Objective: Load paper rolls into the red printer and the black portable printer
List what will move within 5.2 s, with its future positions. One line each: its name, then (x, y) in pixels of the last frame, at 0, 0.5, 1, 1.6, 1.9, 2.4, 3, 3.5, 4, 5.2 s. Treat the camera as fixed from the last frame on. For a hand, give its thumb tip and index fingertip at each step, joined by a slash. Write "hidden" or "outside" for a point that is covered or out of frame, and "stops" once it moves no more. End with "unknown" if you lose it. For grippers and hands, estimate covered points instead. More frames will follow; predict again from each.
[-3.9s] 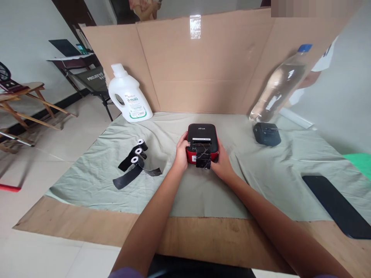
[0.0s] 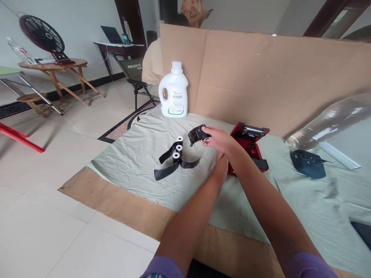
black paper roll with white core: (201, 134) (194, 129) (198, 125) (187, 134) (188, 134) (189, 135) stops
black paper roll with white core: (180, 141) (180, 141) (180, 141) (180, 141) (181, 140) (192, 137) (254, 144) (242, 151) (249, 154) hidden
left hand: (232, 149)/(233, 152) (234, 149)/(234, 141) (232, 150)/(235, 141) (231, 150)/(234, 141) (230, 150)/(233, 142) (233, 150)/(235, 144) (233, 151)/(233, 143) (231, 152)/(233, 143) (248, 166)/(253, 160) (242, 167)/(238, 147)
right hand: (199, 126)/(200, 132) (196, 123)/(195, 126) (193, 126)/(196, 121) (188, 134)/(187, 125) (183, 143)/(179, 139) (197, 132)/(194, 125) (261, 144)/(252, 139) (243, 149)/(235, 145) (273, 132)/(269, 135) (263, 156)/(260, 145)

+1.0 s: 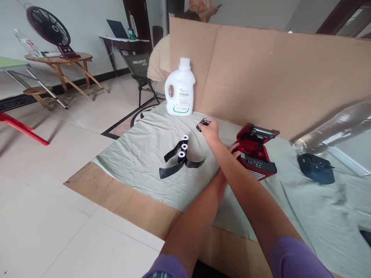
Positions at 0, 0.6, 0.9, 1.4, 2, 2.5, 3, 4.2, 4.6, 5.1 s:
black paper roll with white core: (204, 124) (193, 133) (194, 134) (195, 134) (197, 134) stops
black paper roll with white core: (185, 140) (185, 140) (186, 139) (199, 136) (266, 147) (250, 153) (260, 157) hidden hidden hidden
left hand: (240, 152)/(243, 143) (238, 152)/(241, 142) (237, 152)/(241, 143) (240, 152)/(243, 145) (240, 152)/(240, 145) (238, 153)/(240, 144) (256, 169)/(261, 163) (249, 169)/(246, 149) (249, 169)/(248, 150) (207, 134)/(208, 128)
right hand: (199, 125)/(202, 121) (194, 133)/(193, 124) (188, 142)/(184, 138) (205, 132)/(202, 125) (271, 147)/(261, 141) (250, 151)/(242, 146) (283, 135)/(279, 137) (271, 159)/(268, 147) (272, 159)/(267, 149) (269, 159)/(265, 151)

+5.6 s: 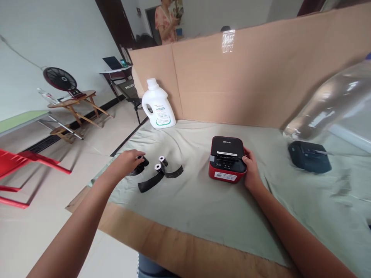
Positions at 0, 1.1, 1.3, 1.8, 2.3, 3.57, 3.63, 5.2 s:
black paper roll with white core: (140, 162) (128, 185) stops
left hand: (144, 158)/(147, 156) (165, 166)/(160, 154) (166, 162)/(161, 153) (199, 153)/(197, 147) (214, 156)/(213, 146) (217, 155)/(216, 149) (217, 156)/(216, 150) unknown

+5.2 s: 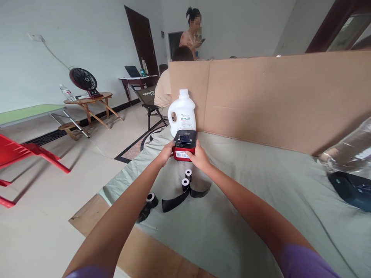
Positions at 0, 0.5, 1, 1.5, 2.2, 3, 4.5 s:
black portable printer: (352, 189) (352, 189) (352, 189) (346, 190) (258, 184) stops

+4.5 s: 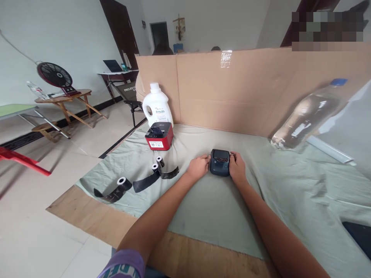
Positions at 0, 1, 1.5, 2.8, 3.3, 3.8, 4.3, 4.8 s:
left hand: (207, 163)/(211, 160) (207, 163)/(211, 162) (206, 162)/(210, 165) (207, 161)/(213, 156) (207, 161)/(212, 153) (205, 163)/(211, 148) (206, 161)/(211, 150) (205, 160)/(216, 154)

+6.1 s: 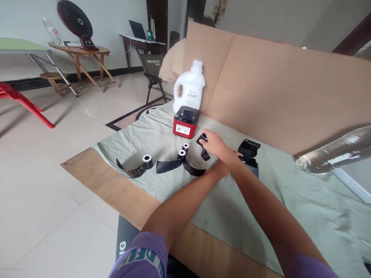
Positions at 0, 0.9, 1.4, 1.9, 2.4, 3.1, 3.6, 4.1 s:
black portable printer: hidden (247, 165) (258, 168) (274, 174) (274, 174) (270, 168) (278, 172) (270, 173)
black paper roll with white core: (185, 148) (189, 148) (250, 145) (259, 154) (250, 161) (251, 168) (255, 174) (255, 178)
right hand: (202, 141)/(202, 139) (193, 150)/(186, 148) (256, 150)/(259, 140) (271, 163)/(263, 151) (254, 161)/(250, 155) (255, 154)/(258, 147) (256, 160)/(255, 157) (252, 164)/(250, 156)

